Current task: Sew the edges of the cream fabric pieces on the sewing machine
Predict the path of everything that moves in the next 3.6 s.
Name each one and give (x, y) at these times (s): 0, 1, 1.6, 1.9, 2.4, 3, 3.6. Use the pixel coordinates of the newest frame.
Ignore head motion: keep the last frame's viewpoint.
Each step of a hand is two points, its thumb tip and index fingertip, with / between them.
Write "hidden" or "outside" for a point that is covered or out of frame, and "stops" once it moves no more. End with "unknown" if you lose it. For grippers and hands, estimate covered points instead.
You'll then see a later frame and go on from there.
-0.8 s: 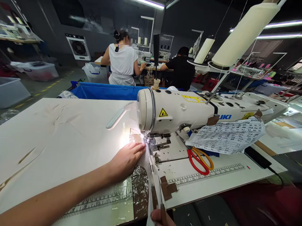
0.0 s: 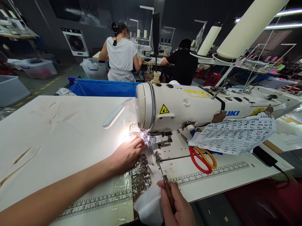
cream fabric piece: (151, 189) (146, 184) (140, 179) (130, 185) (143, 169) (141, 166) (141, 166)
metal tweezers: (167, 187) (159, 169) (153, 172) (133, 175) (155, 160) (153, 158) (152, 157)
left hand: (142, 149)/(147, 148) (140, 151)/(147, 150) (139, 150)/(144, 147) (143, 148)/(143, 150) (144, 142)/(143, 146) stops
right hand: (163, 188)/(157, 184) (157, 171)/(152, 171) (153, 175)/(146, 168) (138, 188)/(131, 175) (160, 169)/(156, 158) (158, 164)/(152, 155) (158, 164)/(152, 154)

